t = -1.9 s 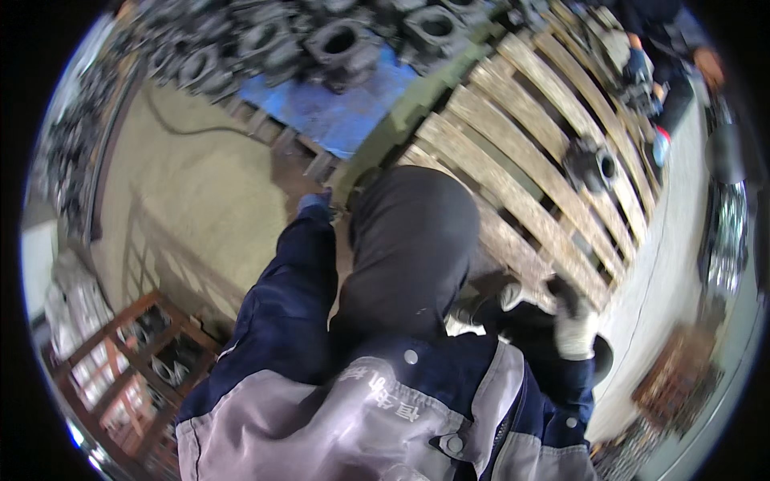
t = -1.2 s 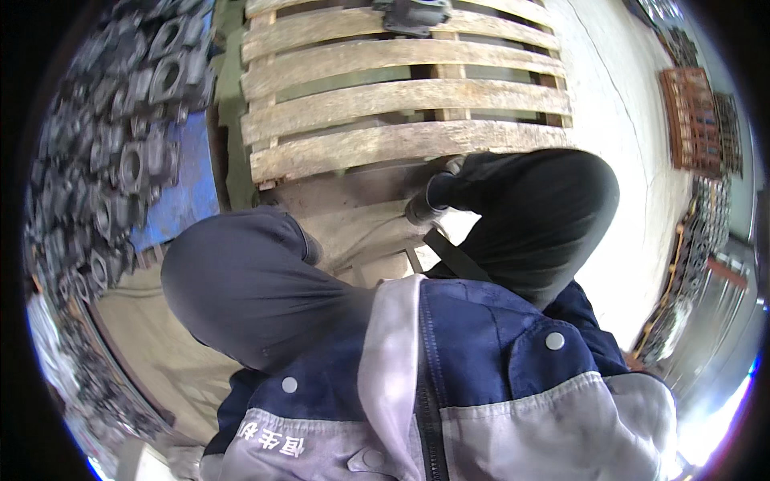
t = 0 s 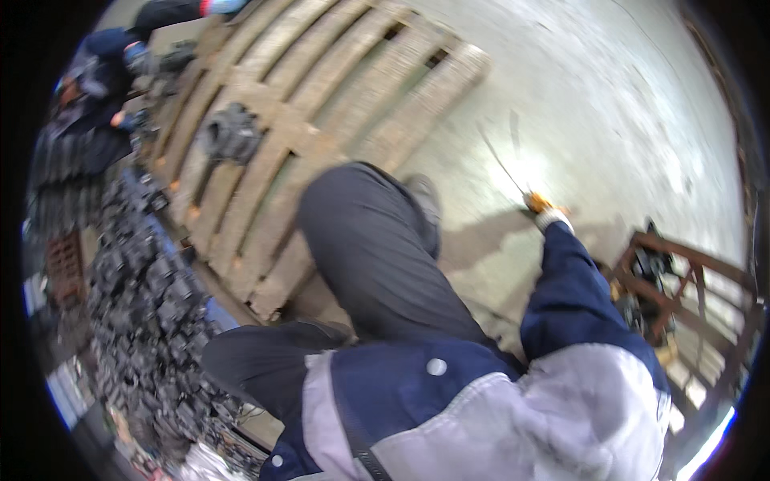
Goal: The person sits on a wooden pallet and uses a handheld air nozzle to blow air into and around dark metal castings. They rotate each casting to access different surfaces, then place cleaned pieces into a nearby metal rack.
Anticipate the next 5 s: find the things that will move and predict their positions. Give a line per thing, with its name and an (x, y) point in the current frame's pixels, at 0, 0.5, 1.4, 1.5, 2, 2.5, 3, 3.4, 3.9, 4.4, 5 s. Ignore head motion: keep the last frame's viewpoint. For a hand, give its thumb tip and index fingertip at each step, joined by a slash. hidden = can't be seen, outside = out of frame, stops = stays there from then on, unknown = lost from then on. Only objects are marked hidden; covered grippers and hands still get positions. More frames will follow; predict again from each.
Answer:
orange air blow gun with long nozzle: (535, 202) (502, 221) (449, 4) (383, 15) (196, 165) (174, 251) (182, 167) (180, 173) (206, 163) (225, 210) (218, 224)
grey air hose: (577, 256) (577, 256) (275, 412) (279, 413) (286, 441) (291, 428) outside (248, 449) (262, 453) (372, 117) (354, 56)
left hand: (350, 335)/(350, 336) (323, 363)/(325, 367) (331, 341)/(340, 340) (319, 348)/(328, 346) (321, 395)/(325, 395) (323, 383)/(329, 383) outside (347, 446)/(350, 448) (237, 425)/(231, 427) (181, 260)/(182, 236) (186, 239)/(215, 221)
right hand: (540, 212)/(543, 209) (515, 225)/(519, 226) (457, 67)/(439, 23) (393, 100)/(368, 37) (229, 264)/(196, 174) (206, 285)/(210, 256) (211, 209)/(220, 198) (200, 217)/(212, 198) (218, 184)/(201, 150) (244, 204)/(242, 192) (232, 203)/(231, 197)

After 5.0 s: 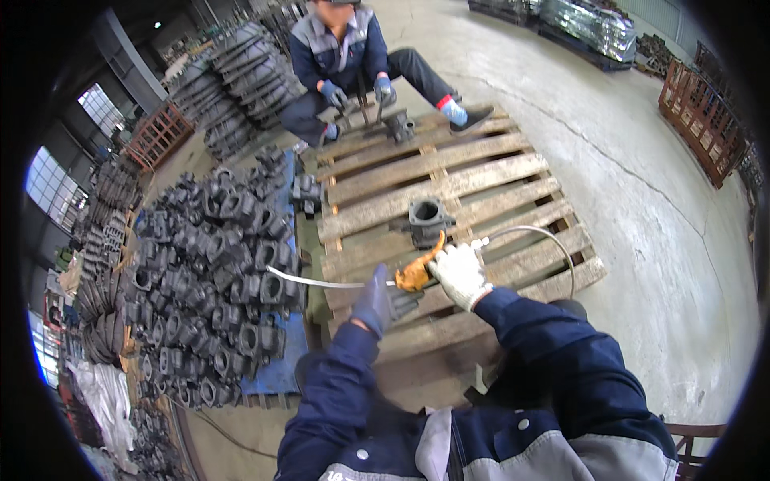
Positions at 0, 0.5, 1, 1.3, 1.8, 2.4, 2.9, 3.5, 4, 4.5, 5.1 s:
orange air blow gun with long nozzle: (414, 275) (400, 267) (399, 271) (400, 271) (401, 278) (402, 277) (387, 287) (389, 305) (408, 257) (437, 282) (422, 305)
grey air hose: (547, 234) (537, 256) (547, 255) (539, 251) (536, 261) (553, 264) (519, 285) (231, 454) stops
left hand: (379, 263)/(403, 270) (363, 256)/(378, 243) (364, 267)/(389, 259) (369, 270)/(388, 263) (369, 276)/(386, 267) (367, 275)/(390, 263) (353, 282)/(376, 270) (353, 275)/(378, 266) (294, 253)/(321, 239) (245, 284)/(266, 267) (254, 271)/(282, 255)
right hand: (436, 271)/(436, 267) (446, 257)/(447, 251) (453, 256)/(448, 251) (453, 258)/(449, 247) (447, 268)/(443, 257) (459, 264)/(452, 244) (431, 279)/(427, 269) (408, 324)/(409, 313) (417, 287)/(416, 278) (446, 304)/(450, 303) (432, 296)/(440, 322)

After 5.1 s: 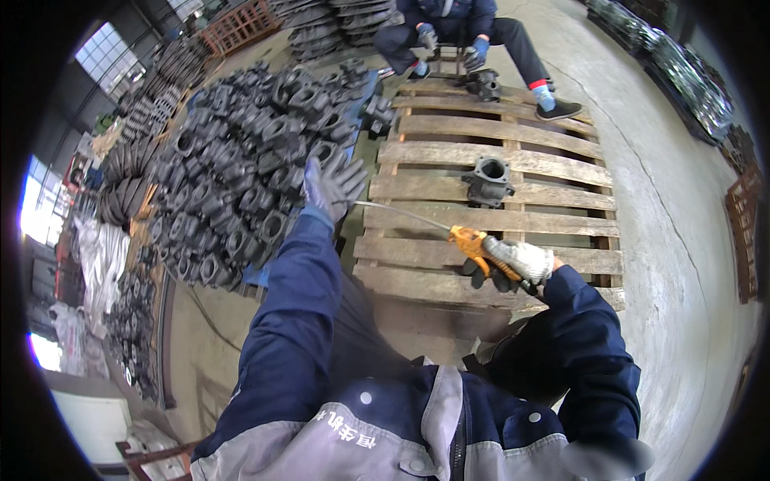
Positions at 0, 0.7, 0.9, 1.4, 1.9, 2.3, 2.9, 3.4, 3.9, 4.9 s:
left hand: (311, 157)/(343, 153) (336, 170)/(355, 189) (340, 170)/(346, 190) (350, 175)/(351, 192) (348, 175)/(350, 194) (356, 177)/(356, 191) (356, 179)/(356, 196) (358, 180)/(360, 194) (358, 176)/(358, 191) (362, 178)/(363, 195)
right hand: (486, 237)/(478, 269) (482, 229)/(480, 252) (482, 233)/(477, 253) (478, 231)/(481, 257) (477, 236)/(476, 253) (478, 239)/(475, 254) (477, 243)/(476, 254) (471, 252)/(477, 258) (469, 243)/(476, 249) (475, 251)/(484, 262)

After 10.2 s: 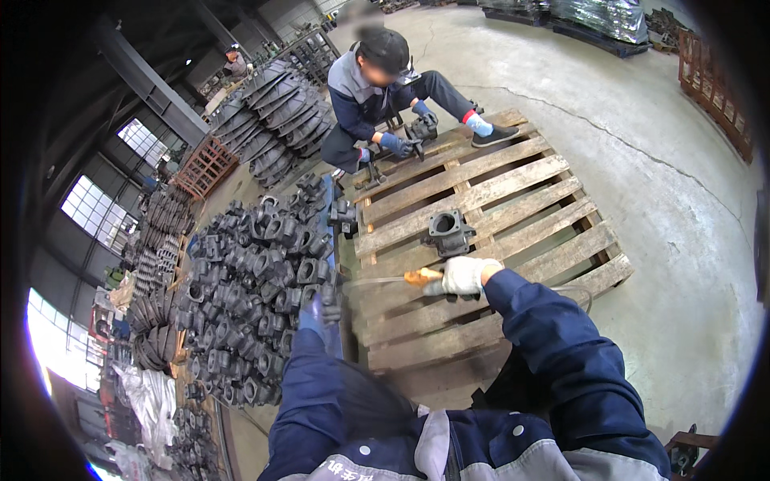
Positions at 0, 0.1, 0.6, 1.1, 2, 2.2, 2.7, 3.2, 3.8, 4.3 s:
orange air blow gun with long nozzle: (420, 278) (420, 269) (435, 270) (479, 241) (496, 255) (479, 240) (509, 258) (540, 283) (549, 269) (529, 266)
grey air hose: (582, 291) (582, 292) hidden hidden (271, 433) (271, 433) (271, 433) (271, 433) hidden hidden
left hand: (315, 292)/(329, 298) (299, 299)/(312, 303) (299, 359)/(306, 361) (315, 358)/(322, 362) (379, 355)/(385, 361) (391, 358)/(396, 365) (430, 343)/(433, 354) (451, 332)/(452, 345) (329, 314)/(320, 325) (386, 228)/(381, 209)
right hand: (425, 295)/(450, 292) (425, 287)/(450, 283) (441, 287)/(472, 289) (480, 263)/(498, 268) (495, 267)/(515, 280) (480, 254)/(500, 268) (508, 267)/(519, 272) (537, 296)/(548, 285) (548, 287)/(558, 287) (528, 289)/(536, 290)

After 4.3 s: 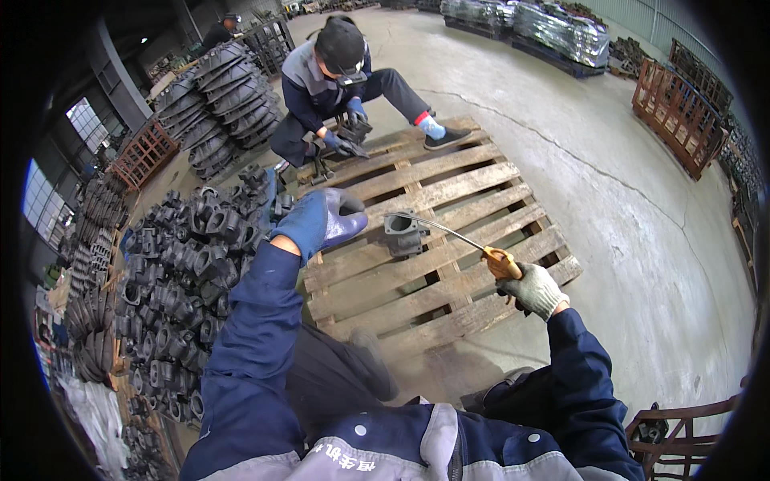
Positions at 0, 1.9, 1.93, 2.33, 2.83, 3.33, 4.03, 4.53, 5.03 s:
orange air blow gun with long nozzle: (500, 263) (507, 299) (507, 300) (497, 306) stops
left hand: (360, 222)/(351, 202) (403, 221)/(403, 221) (402, 222)/(401, 222) (403, 245)/(400, 245) (400, 249)/(394, 246) (404, 259)/(400, 261) (407, 268)/(401, 273) stops
right hand: (501, 286)/(506, 286) (513, 330)/(491, 320) (513, 331)/(492, 321) (503, 334)/(490, 327) (500, 327)/(488, 323) (498, 318)/(500, 308) stops

